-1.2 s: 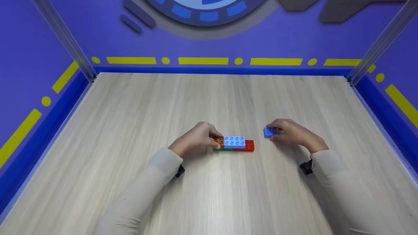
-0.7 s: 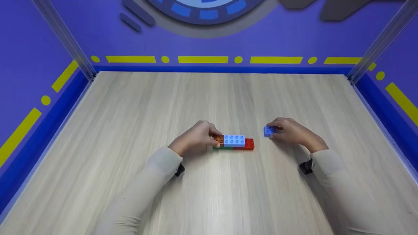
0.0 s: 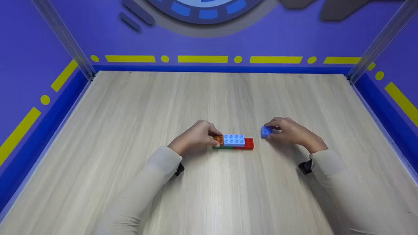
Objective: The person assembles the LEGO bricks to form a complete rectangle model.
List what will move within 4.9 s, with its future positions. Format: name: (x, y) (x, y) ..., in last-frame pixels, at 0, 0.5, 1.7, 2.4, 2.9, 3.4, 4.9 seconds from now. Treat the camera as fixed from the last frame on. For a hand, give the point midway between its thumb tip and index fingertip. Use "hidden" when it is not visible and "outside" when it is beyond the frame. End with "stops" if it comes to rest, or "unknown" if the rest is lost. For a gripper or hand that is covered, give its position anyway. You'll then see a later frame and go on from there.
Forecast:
small blue LEGO brick: (266, 132) (262, 132) (252, 138) (250, 139) stops
right hand: (269, 134) (265, 134) (254, 141) (251, 142) stops

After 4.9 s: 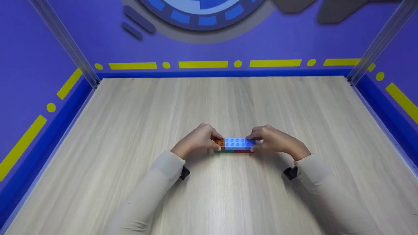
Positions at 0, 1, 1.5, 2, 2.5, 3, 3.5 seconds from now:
small blue LEGO brick: (250, 144) (250, 143) (250, 143) (251, 143) (249, 139) (248, 131) (247, 124)
multicolored LEGO brick assembly: (234, 145) (234, 145) (234, 145) (234, 145) (233, 141) (233, 134) (233, 127)
left hand: (224, 146) (224, 147) (225, 147) (225, 146) (224, 141) (224, 132) (222, 124)
right hand: (251, 147) (250, 147) (250, 147) (250, 147) (250, 142) (250, 133) (249, 125)

